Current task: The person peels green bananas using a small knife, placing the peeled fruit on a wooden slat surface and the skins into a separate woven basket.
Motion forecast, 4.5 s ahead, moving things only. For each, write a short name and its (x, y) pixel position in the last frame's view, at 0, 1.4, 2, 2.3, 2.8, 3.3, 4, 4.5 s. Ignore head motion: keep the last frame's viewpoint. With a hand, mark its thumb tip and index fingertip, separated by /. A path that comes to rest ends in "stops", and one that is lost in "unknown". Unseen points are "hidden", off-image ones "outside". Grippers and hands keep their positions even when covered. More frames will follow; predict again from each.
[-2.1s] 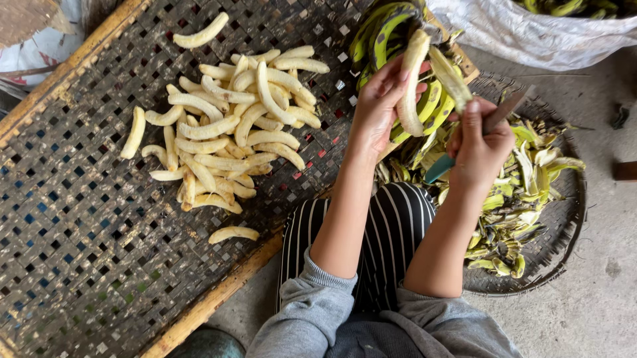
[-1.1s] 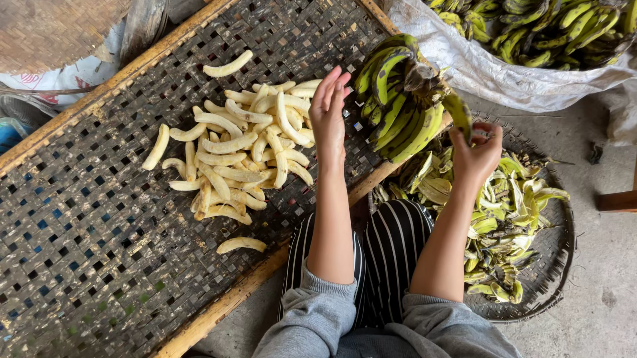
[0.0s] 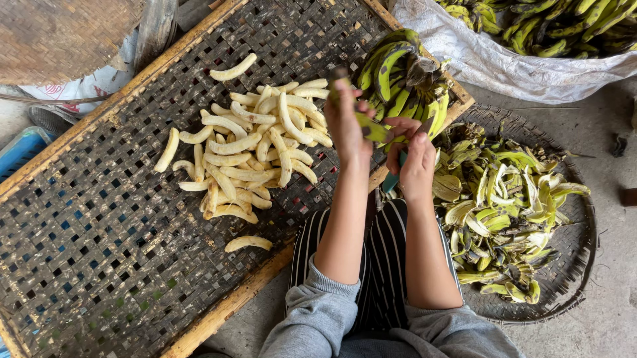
knife with teal handle: (406, 157) (468, 137) (449, 145) (446, 137) (529, 144) (421, 143) (473, 145) (535, 172)
banana: (364, 121) (383, 114) (408, 130) (398, 142) (329, 87) (380, 102) (392, 115) (394, 108)
left hand: (343, 84)/(353, 85) (386, 108)/(394, 111) (413, 143)/(426, 118) (398, 153)/(409, 133) (310, 95)/(317, 56) (365, 90)/(381, 85) (390, 110)/(400, 103) (406, 107)/(405, 98)
right hand: (415, 134)/(393, 123) (487, 132)/(466, 127) (416, 127)/(427, 121) (415, 133)/(419, 135) (505, 132)/(519, 129) (386, 135)/(400, 114) (461, 119)/(460, 127) (533, 125)/(548, 130)

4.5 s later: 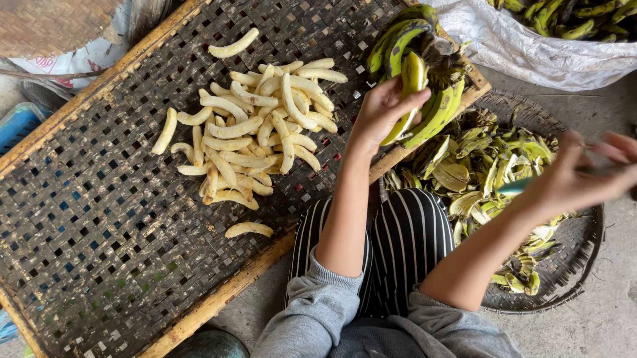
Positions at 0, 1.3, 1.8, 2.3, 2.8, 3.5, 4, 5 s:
knife with teal handle: (562, 175) (449, 113) (462, 132) (434, 143) (435, 148) (465, 162) (443, 142) (437, 150)
banana: (410, 97) (421, 91) (394, 106) (401, 98) (414, 108) (279, 91) (275, 102) (275, 102)
banana: hidden hidden hidden hidden hidden (437, 114) (437, 114) (405, 77)
left hand: (424, 97)/(423, 86) (419, 87)/(423, 81) (394, 75)/(395, 72) (385, 75)/(417, 82) (411, 82)/(447, 93) (290, 82)/(263, 82) (419, 99)/(410, 78) (392, 81)/(405, 67)
right hand: (567, 123)/(582, 130) (421, 102)/(428, 97) (450, 108)/(446, 110) (397, 148)/(409, 113) (406, 137)/(408, 128) (466, 110)/(466, 116) (426, 115)/(437, 123) (459, 113)/(457, 98)

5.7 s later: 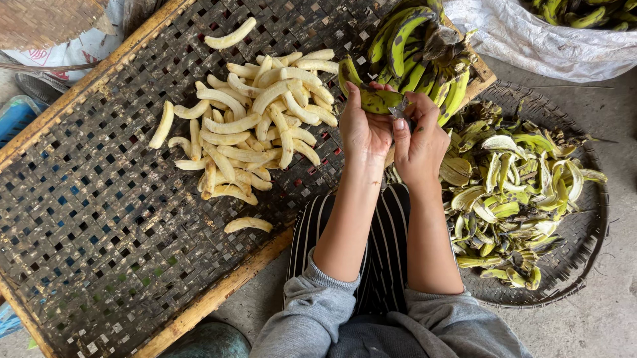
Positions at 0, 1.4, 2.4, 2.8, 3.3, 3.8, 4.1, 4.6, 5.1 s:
knife with teal handle: (400, 117) (429, 121) (497, 139) (505, 145) (544, 171) (451, 139) (433, 144) (547, 146) (445, 118)
banana: (370, 96) (411, 91) (445, 127) (440, 103) (388, 75) (397, 100) (397, 99) (421, 110) (421, 90)
left hand: (346, 85)/(371, 86) (414, 87)/(423, 77) (448, 159)/(463, 108) (455, 122)/(461, 98) (359, 64)/(377, 41) (377, 67)/(407, 68) (387, 68)/(410, 67) (420, 95)/(434, 81) (423, 78)/(428, 73)
right hand: (399, 116)/(414, 95) (431, 120)/(425, 125) (481, 109)/(476, 118) (533, 114)/(511, 117) (602, 134)/(609, 141) (413, 136)/(419, 118) (404, 131)/(407, 122) (561, 117)/(551, 118) (417, 112)/(422, 110)

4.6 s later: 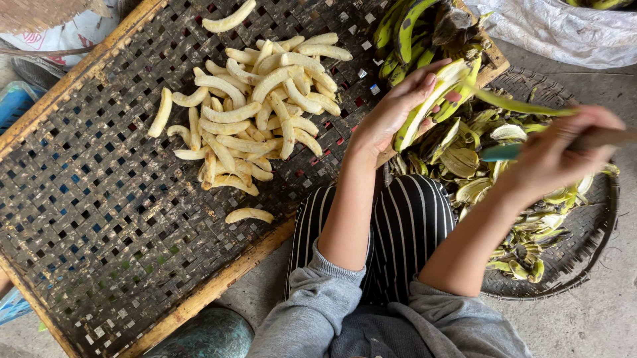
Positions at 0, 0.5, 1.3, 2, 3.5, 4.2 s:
knife with teal handle: (567, 143) (457, 111) (480, 120) (516, 139) hidden (508, 177)
banana: (430, 99) (431, 79) (444, 81) (441, 96) (255, 101) (255, 101)
banana: hidden hidden hidden hidden (517, 74) (386, 70)
left hand: (430, 84)/(445, 68) (435, 66)/(440, 59) (455, 81)/(456, 47) (432, 65)/(456, 58) (388, 50)/(389, 27) (368, 62)/(383, 46)
right hand: (585, 112)/(573, 112) (426, 103)/(432, 101) (495, 94)/(475, 88) (559, 119)/(540, 105) (508, 88)/(530, 78) (567, 178)/(529, 156)

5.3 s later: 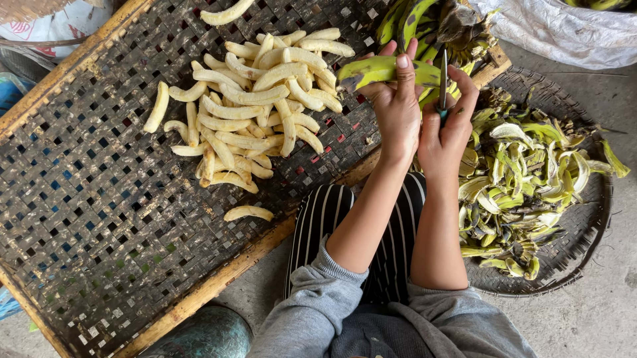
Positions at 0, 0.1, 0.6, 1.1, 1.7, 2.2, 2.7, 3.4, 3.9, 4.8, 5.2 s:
knife with teal handle: (443, 99) (445, 100) (446, 102) (557, 123) (486, 115) (476, 112) (510, 114) (469, 115) (487, 117) (587, 151) (589, 143)
banana: (390, 70) (392, 70) (403, 64) (425, 131) (419, 79) (436, 79) (444, 73) (421, 72) (444, 81) (454, 82) (292, 69)
left hand: (400, 61)/(395, 46) (402, 61)/(402, 46) (392, 53)/(410, 41) (431, 140)/(432, 131) (426, 66)/(432, 56) (423, 68)/(444, 48) (430, 72)/(453, 53) (415, 60)/(418, 40) (461, 102)/(455, 41) (451, 93)/(463, 54) (292, 67)/(264, 64)
right hand: (435, 105)/(456, 75) (437, 107)/(456, 76) (439, 109)/(455, 91) (545, 116)/(561, 108) (456, 104)/(470, 97) (460, 91)/(460, 97) (509, 95)/(490, 101) (434, 116)/(455, 93) (469, 99)/(469, 101) (605, 121)/(588, 130) (571, 107)/(587, 116)

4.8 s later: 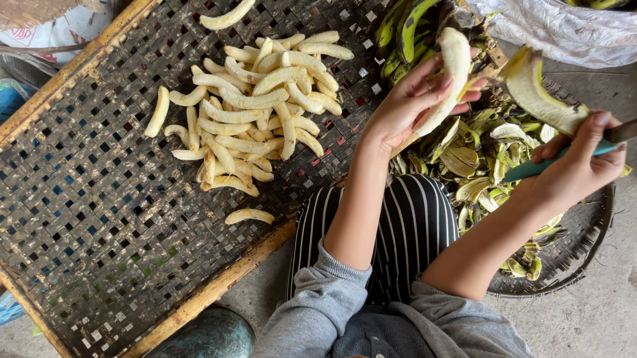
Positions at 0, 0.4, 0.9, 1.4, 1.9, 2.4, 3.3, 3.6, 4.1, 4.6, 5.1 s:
knife with teal handle: (587, 147) (590, 139) (453, 105) (464, 113) (505, 105) (423, 111) hidden hidden (593, 135) (528, 127) (565, 138)
banana: (453, 80) (290, 69) (282, 92) stops
banana: hidden hidden (439, 82) (442, 86) (449, 111) (387, 87) (400, 81) (412, 80) (427, 81) (456, 138) (362, 70)
left hand: (449, 91)/(461, 51) (289, 67)/(262, 65) (430, 91)/(421, 74) (424, 111)/(421, 87) (453, 102)/(455, 105) (363, 77)/(387, 71) (395, 76)/(409, 61) (410, 84)/(405, 49) (440, 101)/(436, 59) (445, 151)/(457, 123) (370, 69)/(356, 33)
right hand: (605, 117)/(588, 126) (571, 103)/(587, 112) (443, 91)/(450, 91) (457, 96)/(449, 102) (497, 90)/(490, 84) (425, 116)/(442, 90) (454, 99)/(461, 94) (452, 121)/(444, 117) (569, 113)/(574, 107) (498, 116)/(491, 119) (571, 108)/(553, 115)

